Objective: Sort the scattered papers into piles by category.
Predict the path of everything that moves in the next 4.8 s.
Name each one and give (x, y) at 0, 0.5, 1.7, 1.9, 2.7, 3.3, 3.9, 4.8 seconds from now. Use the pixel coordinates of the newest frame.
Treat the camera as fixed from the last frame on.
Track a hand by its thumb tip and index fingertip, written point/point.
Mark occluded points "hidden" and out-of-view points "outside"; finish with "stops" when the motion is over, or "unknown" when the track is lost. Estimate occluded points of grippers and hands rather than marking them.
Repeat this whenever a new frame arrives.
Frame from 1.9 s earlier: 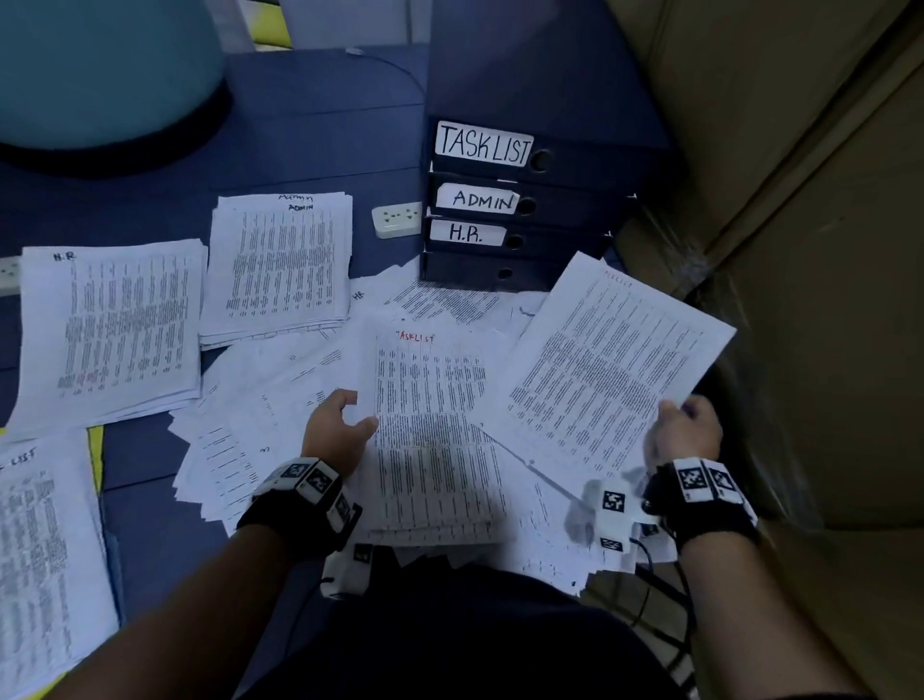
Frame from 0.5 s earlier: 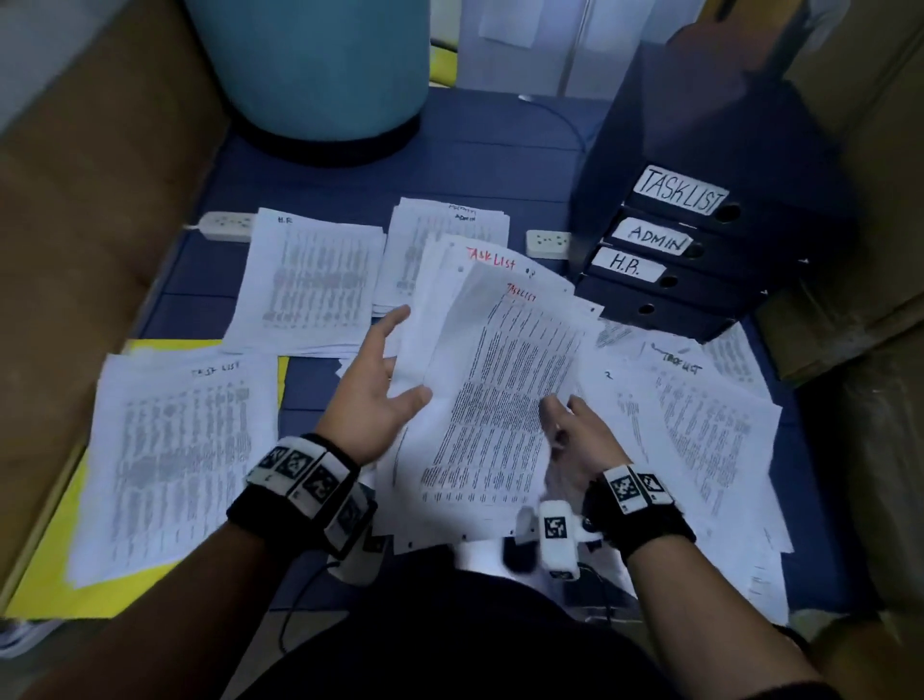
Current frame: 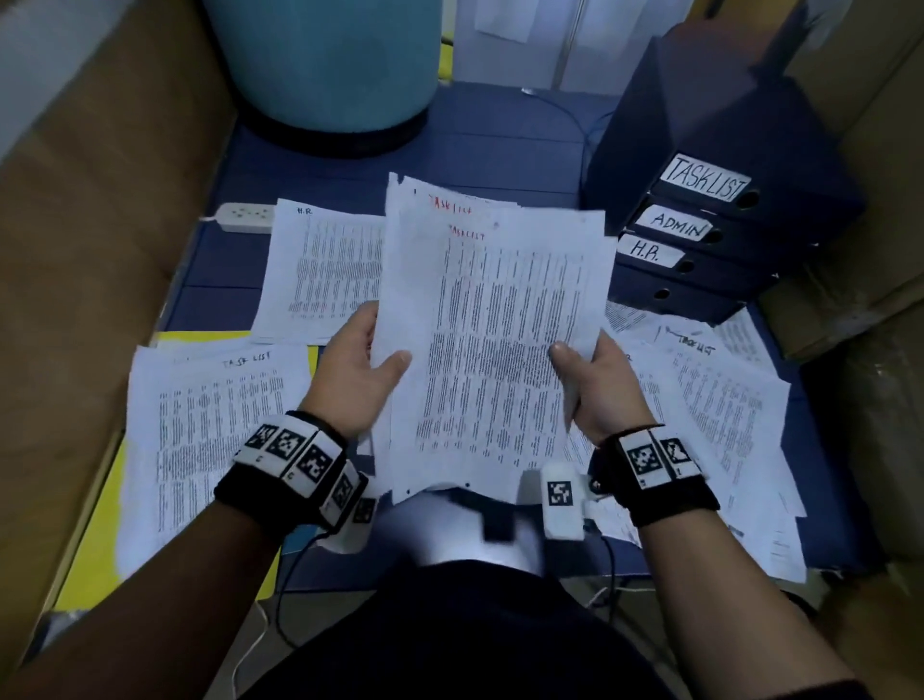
bunch of papers headed TASKLIST in small red letters: (488, 346) (513, 351) (228, 442) (240, 443) stops
printed sheet headed HR: hidden hidden (590, 417) (590, 417) (616, 427) (666, 393) (713, 369) (568, 359)
left hand: (407, 350)/(409, 308) (438, 368)/(424, 334) (146, 463)/(135, 433) (234, 422)/(237, 397) (547, 418)/(543, 393) (542, 413)/(537, 387) (569, 397)/(550, 377) (505, 371)/(505, 365)
right hand: (554, 349)/(548, 322) (557, 378)/(568, 351) (298, 434)/(310, 437) (359, 397)/(370, 396) (667, 435)/(684, 427) (759, 399)/(746, 399) (778, 400)/(774, 394) (669, 440)/(726, 437)

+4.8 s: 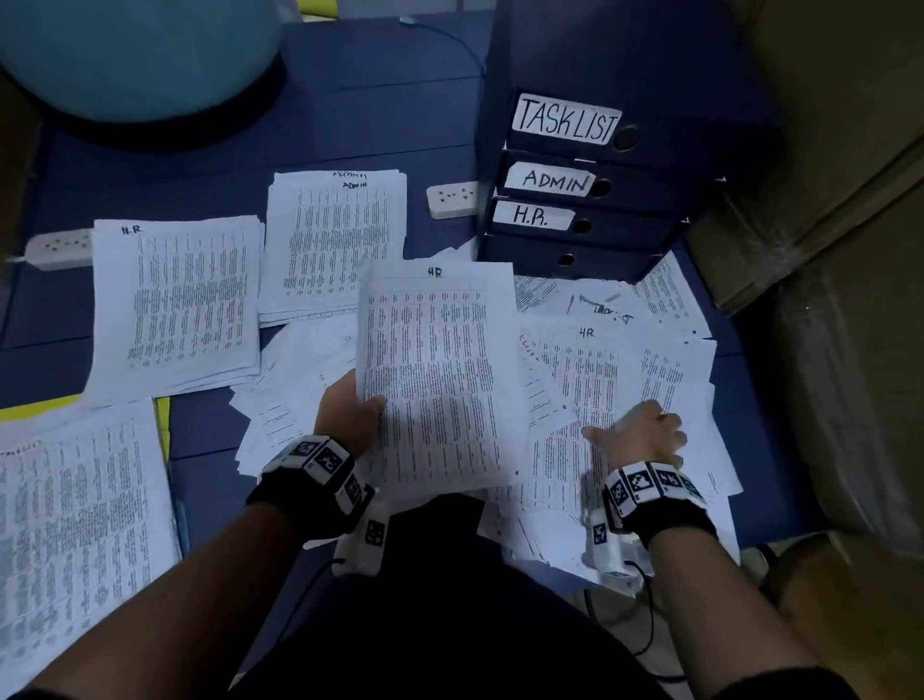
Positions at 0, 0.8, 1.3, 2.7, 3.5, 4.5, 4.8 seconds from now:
printed sheet headed HR: (437, 375) (432, 386) (426, 402) hidden hidden hidden hidden
bunch of papers headed HR: (585, 419) (589, 422) (676, 328) (525, 377) (460, 365) (410, 340) (373, 316)
left hand: (377, 395)/(380, 385) (369, 404)/(371, 392) (361, 412)/(336, 355) (381, 406)/(363, 419) (369, 381)/(345, 322) (327, 381)/(328, 374) (276, 386)/(275, 382)
right hand: (585, 432)/(648, 417) (636, 420)/(652, 407) (758, 349)/(753, 356) (614, 401)/(614, 418) (524, 379)/(521, 359) (481, 371)/(486, 337) (455, 356)/(445, 334)

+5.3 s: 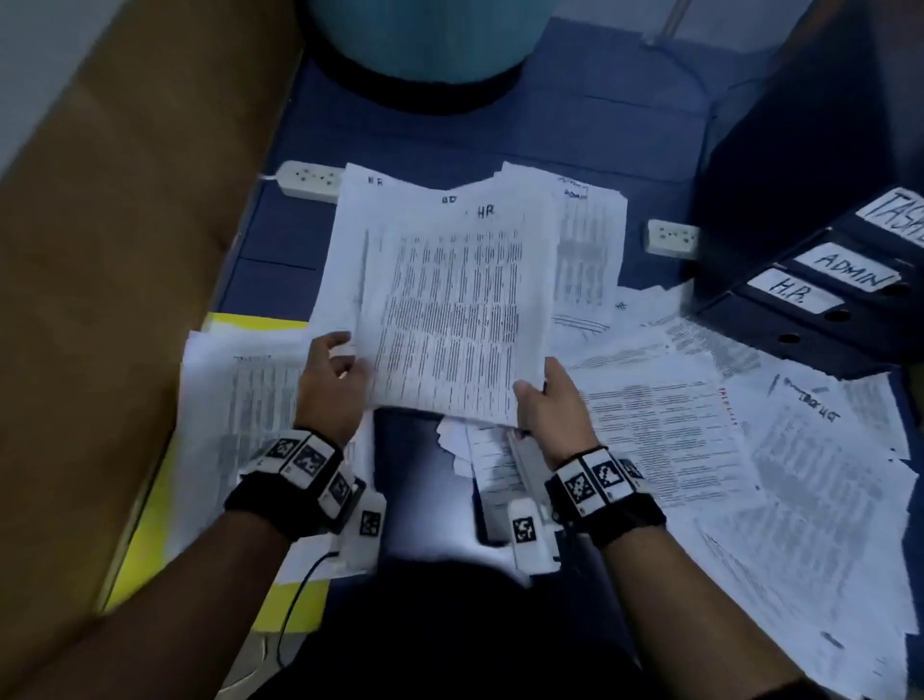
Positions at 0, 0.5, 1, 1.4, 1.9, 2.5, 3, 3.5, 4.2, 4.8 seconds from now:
bunch of papers headed HR: (455, 306) (399, 264) stops
printed sheet headed TASKLIST in red: (657, 440) (657, 440) (657, 440) (653, 447) (700, 503) (573, 454) (597, 448) (637, 478) (317, 458) (279, 462)
printed sheet with large red TASK LIST heading: hidden hidden hidden hidden hidden (650, 396) (698, 388) (678, 354) hidden hidden
left hand: (361, 358)/(354, 336) (308, 369)/(307, 344) (491, 403)/(500, 385) (536, 457)/(537, 422) (592, 434)/(587, 390) (487, 414)/(490, 404) (514, 407)/(516, 400) (519, 419)/(535, 393) (224, 475)/(213, 446) (287, 437)/(292, 407)
right hand: (519, 382)/(514, 371) (438, 291)/(463, 299) (660, 432)/(679, 434) (724, 472)/(733, 464) (775, 448)/(779, 453) (641, 458)/(689, 436) (767, 417)/(757, 418) (769, 411)/(768, 424) (399, 450)/(406, 464) (418, 449)/(436, 464)

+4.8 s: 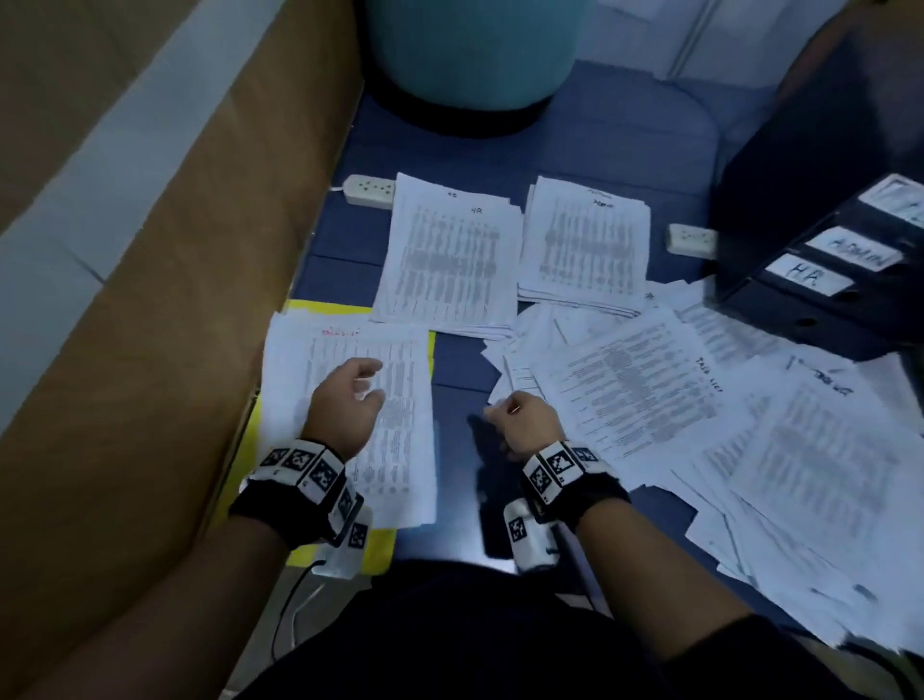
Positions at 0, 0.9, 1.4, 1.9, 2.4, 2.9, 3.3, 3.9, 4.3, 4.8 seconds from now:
bunch of papers headed TASK LIST in black: (632, 387) (683, 398) (768, 402) (780, 395) (759, 387) (893, 409) (814, 411) (331, 432) (539, 425) (539, 425)
bunch of papers headed ADMIN in black: hidden hidden hidden hidden hidden hidden hidden (655, 390) (655, 390) (688, 392)
left hand: (376, 389)/(378, 365) (582, 403)/(577, 375) (619, 366)/(605, 368) (581, 361)/(595, 357) (561, 352)/(575, 342) (569, 357)/(588, 346) (534, 383)/(535, 372) (272, 425)/(256, 395) (391, 389)/(397, 366) (631, 411)/(612, 382)
right hand: (482, 409)/(499, 422) (734, 400)/(737, 391) (794, 361)/(802, 350) (742, 395)/(746, 382) (888, 400)/(882, 423) (773, 393)/(769, 407) (688, 378)/(693, 404) (429, 400)/(434, 416) (502, 407)/(516, 420) (713, 450)/(717, 441)

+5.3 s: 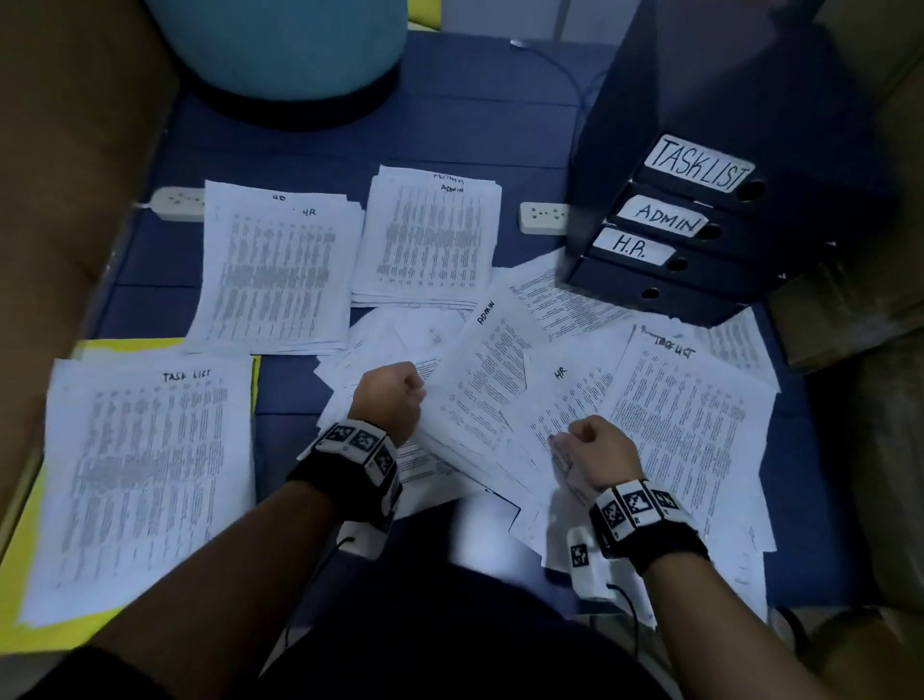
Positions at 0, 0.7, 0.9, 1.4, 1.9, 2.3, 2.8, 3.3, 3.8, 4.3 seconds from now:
bunch of papers headed ADMIN in black: (479, 382) (368, 378) (360, 366) (384, 359) (385, 343) (360, 330) (396, 341) (406, 337) (381, 328) (398, 339)
left hand: (413, 390)/(416, 398) (258, 286)/(258, 293) (204, 241)/(199, 220) (292, 367)/(304, 344) (294, 366)/(286, 330) (276, 357)/(267, 319) (294, 361)/(285, 324) (291, 357)/(297, 328) (277, 348)/(282, 320) (291, 351)/(298, 321)
right hand: (559, 435)/(571, 433) (482, 376)/(526, 329) (473, 363)/(469, 343) (472, 379)/(461, 391) (495, 357)/(493, 382) (638, 356)/(631, 388) (504, 351)/(496, 365) (507, 352)/(495, 363) (619, 356)/(632, 360) (483, 361)/(488, 337)

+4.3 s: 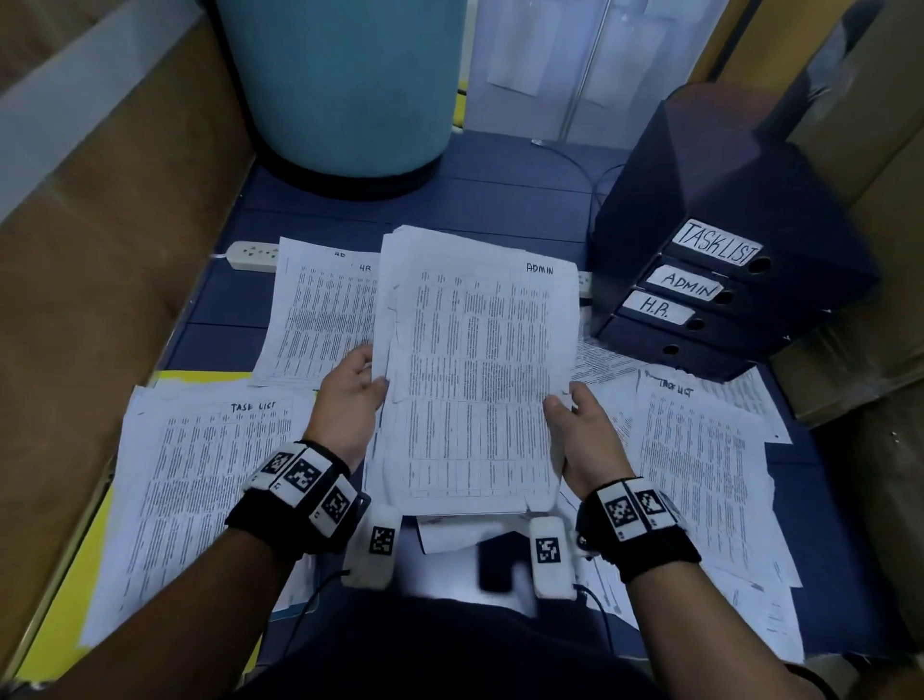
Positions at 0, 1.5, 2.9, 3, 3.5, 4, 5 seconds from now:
bunch of papers headed ADMIN in black: (474, 375) (452, 273) (452, 273) (452, 273) (452, 273) (452, 273) hidden
printed sheet headed ADMIN in red: hidden (492, 431) (471, 308) (474, 303) (476, 262) (484, 287) (484, 287)
left hand: (387, 380)/(400, 353) (418, 381)/(423, 367) (414, 361)/(415, 343) (420, 347)/(417, 331) (394, 361)/(390, 344) (442, 376)/(444, 354) (585, 450)/(590, 431)
right hand: (548, 397)/(550, 377) (521, 318)/(534, 322) (537, 398)/(535, 394) (539, 393)/(531, 387) (519, 336)/(516, 327) (540, 342)/(553, 349) (747, 492)/(755, 498)

